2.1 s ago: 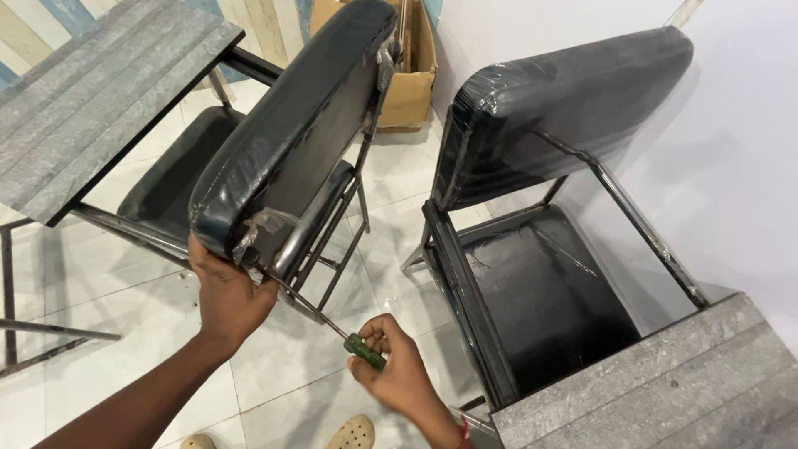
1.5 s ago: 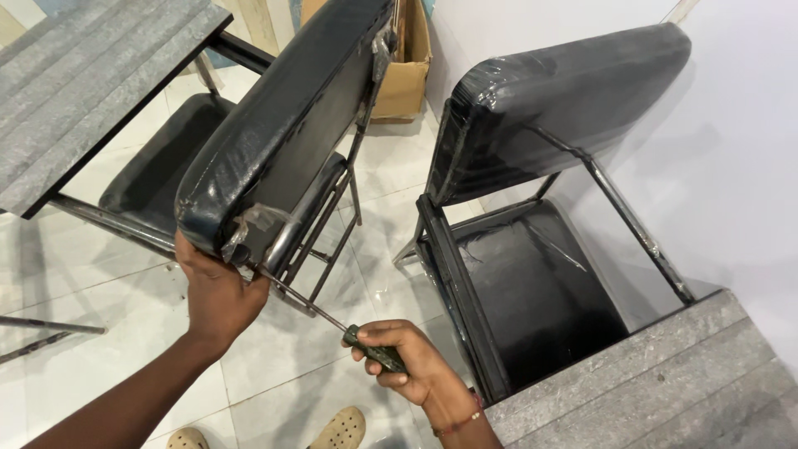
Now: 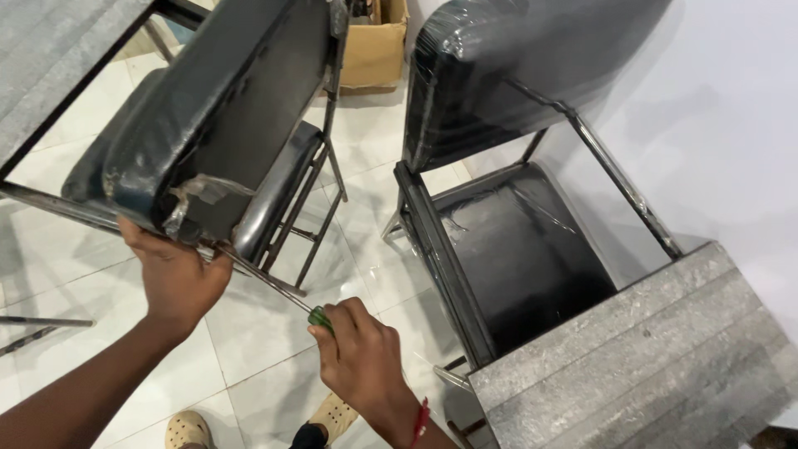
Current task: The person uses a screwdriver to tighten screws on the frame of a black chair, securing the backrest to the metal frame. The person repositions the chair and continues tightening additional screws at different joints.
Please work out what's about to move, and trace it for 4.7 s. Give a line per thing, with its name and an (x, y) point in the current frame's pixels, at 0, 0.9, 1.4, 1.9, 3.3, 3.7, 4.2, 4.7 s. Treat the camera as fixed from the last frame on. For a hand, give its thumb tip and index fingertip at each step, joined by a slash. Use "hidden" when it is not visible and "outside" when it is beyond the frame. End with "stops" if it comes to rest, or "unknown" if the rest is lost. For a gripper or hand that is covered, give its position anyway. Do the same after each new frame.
green-handled screwdriver: (304, 308) (276, 308) (292, 323) (297, 322) (305, 304) (295, 313) (290, 325) (295, 315)
black padded chair with writing desk: (212, 137) (212, 140) (208, 145) (207, 144) (216, 137) (215, 141) (203, 148) (202, 151)
left hand: (228, 249)/(170, 205) (230, 258)/(166, 214) (233, 259)/(146, 219) (224, 260)/(150, 218) (223, 255)/(184, 212) (223, 260)/(184, 215) (217, 261)/(138, 217) (216, 266)/(134, 220)
right hand: (316, 331)/(327, 319) (287, 310)/(295, 326) (291, 347)/(315, 333) (298, 339)/(315, 331) (319, 302)/(308, 320) (314, 335)/(306, 306) (308, 333)/(296, 331) (314, 338)/(319, 318)

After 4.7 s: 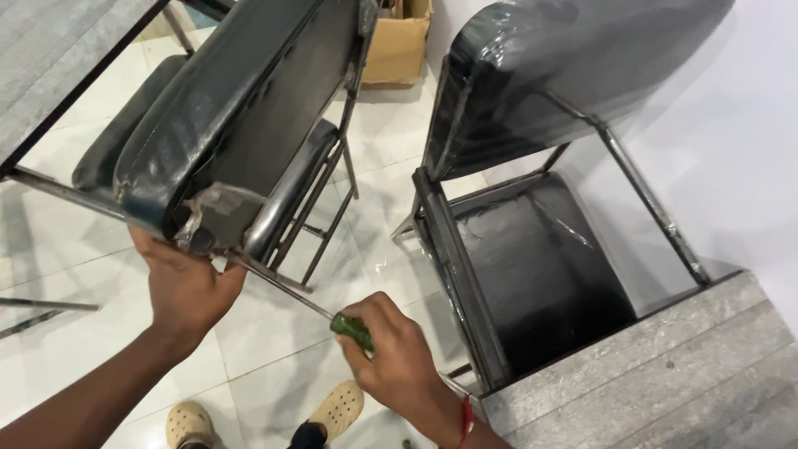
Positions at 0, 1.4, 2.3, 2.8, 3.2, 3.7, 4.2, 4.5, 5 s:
green-handled screwdriver: (322, 312) (334, 310) (333, 316) (326, 315) (330, 305) (319, 317) (327, 319) (325, 328) (334, 311)
black padded chair with writing desk: (231, 137) (235, 143) (234, 147) (236, 147) (234, 144) (238, 150) (239, 150) (242, 153) (239, 144)
left hand: (239, 256)/(160, 206) (244, 258)/(164, 216) (248, 257)/(174, 216) (246, 256)/(174, 211) (239, 259)/(173, 217) (241, 258)/(171, 217) (242, 263)/(172, 224) (243, 262)/(174, 223) (249, 263)/(179, 225)
right hand: (341, 336)/(347, 316) (359, 313)/(347, 330) (355, 321)/(353, 324) (332, 341)/(353, 321) (340, 325)/(353, 311) (334, 354)/(349, 326) (341, 336)/(340, 326) (350, 339)/(333, 347) (352, 335)/(360, 318)

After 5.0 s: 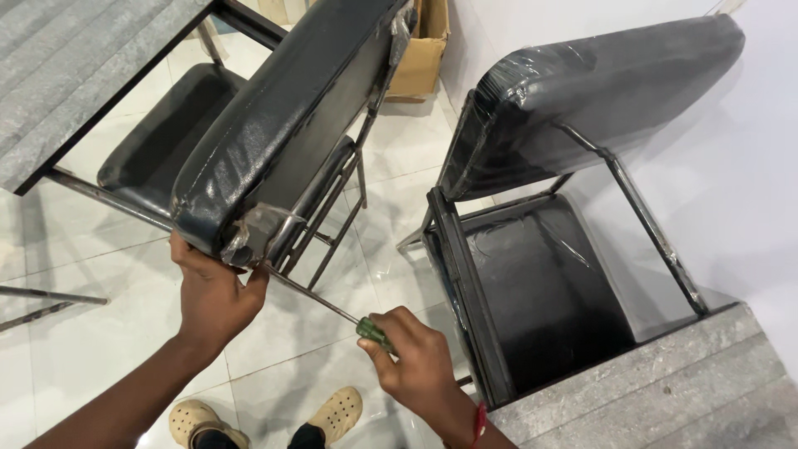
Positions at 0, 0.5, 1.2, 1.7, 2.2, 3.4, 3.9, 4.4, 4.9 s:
green-handled screwdriver: (348, 317) (345, 326) (337, 332) (345, 317) (342, 330) (347, 309) (315, 240) (301, 238) (290, 248)
black padded chair with writing desk: (262, 150) (265, 150) (259, 153) (262, 155) (260, 149) (265, 144) (242, 97) (235, 121) (219, 132)
left hand: (263, 266)/(200, 226) (263, 267)/(208, 224) (261, 264)/(192, 222) (266, 261)/(202, 225) (264, 263)/(192, 219) (284, 243)/(210, 207) (254, 190)/(224, 177) (235, 192)/(167, 160) (210, 209)/(153, 193)
right hand: (365, 341)/(372, 325) (356, 352)/(366, 336) (362, 335)/(344, 359) (359, 341)/(365, 322) (360, 336)/(344, 354) (357, 340)/(364, 319) (331, 269)/(336, 249) (324, 265)/(326, 242) (314, 273)/(314, 250)

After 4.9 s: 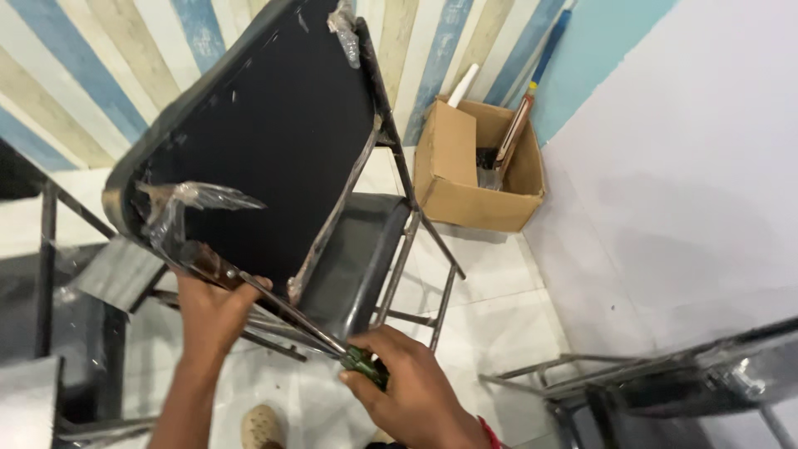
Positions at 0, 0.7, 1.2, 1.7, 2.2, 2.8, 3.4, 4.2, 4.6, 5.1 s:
green-handled screwdriver: (327, 342) (297, 188) (122, 71) (188, 83) (201, 96) (196, 93) (193, 70) (179, 69) (175, 65) (139, 92)
black padded chair with writing desk: (293, 212) (246, 214) (202, 234) (201, 263) (213, 264) (149, 271) (172, 275) (192, 268) (195, 270) (184, 274)
left hand: (262, 283)/(216, 257) (246, 290)/(226, 294) (239, 308)/(220, 296) (193, 296)/(174, 234) (171, 265)/(133, 180) outside/(59, 92) (87, 177)/(62, 100) (37, 151)/(61, 100) (35, 156)/(50, 95) (75, 212)/(43, 107)
right hand: (345, 378)/(352, 350) (296, 238)/(311, 208) (141, 113)/(170, 87) (178, 114)/(217, 98) (176, 120)/(236, 117) (170, 128)/(232, 129) (159, 96)/(231, 98) (148, 94)/(222, 95) (151, 90)/(217, 92) (113, 137)/(166, 119)

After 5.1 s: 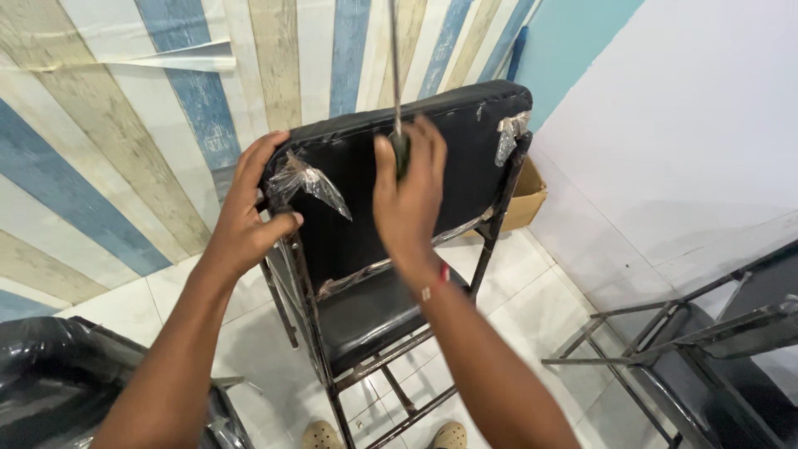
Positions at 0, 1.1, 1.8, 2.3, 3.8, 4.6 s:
green-handled screwdriver: (398, 106) (348, 316) (360, 309) (356, 306) (356, 301) (352, 323)
black padded chair with writing desk: (389, 256) (370, 244) (371, 244) (373, 240) (360, 244) (359, 247)
left hand: (294, 222)/(286, 136) (296, 223)/(278, 124) (298, 218)/(277, 122) (300, 218)/(279, 123) (294, 220)/(272, 129) (297, 224)/(276, 131)
right hand: (380, 139)/(400, 127) (365, 357)/(372, 323) (386, 327)/(379, 314) (373, 350)/(378, 315) (368, 335)/(375, 314) (359, 346)/(366, 337)

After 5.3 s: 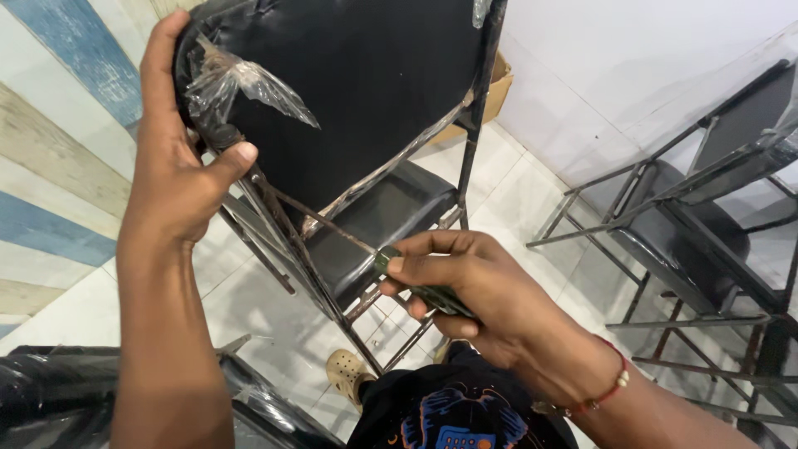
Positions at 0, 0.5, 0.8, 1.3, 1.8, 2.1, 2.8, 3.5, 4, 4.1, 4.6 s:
green-handled screwdriver: (372, 252) (361, 266) (358, 266) (354, 274) (372, 260) (366, 271) (368, 284) (375, 281) (377, 291) (382, 292) (342, 348)
left hand: (257, 155)/(183, 28) (263, 157)/(188, 30) (261, 152)/(191, 30) (262, 156)/(192, 37) (262, 158)/(197, 38) (271, 163)/(204, 42) (271, 159)/(202, 40) (278, 162)/(193, 41) (289, 175)/(203, 49) (292, 175)/(203, 51) (274, 165)/(216, 69)
right hand: (392, 267)/(387, 266) (386, 302)/(388, 279) (377, 301)/(377, 270) (364, 302)/(378, 280) (401, 259)/(392, 269) (381, 305)/(389, 280) (395, 286)/(368, 310) (410, 300)/(401, 272) (400, 339)/(408, 298) (398, 339)/(403, 303) (360, 386)/(341, 390)

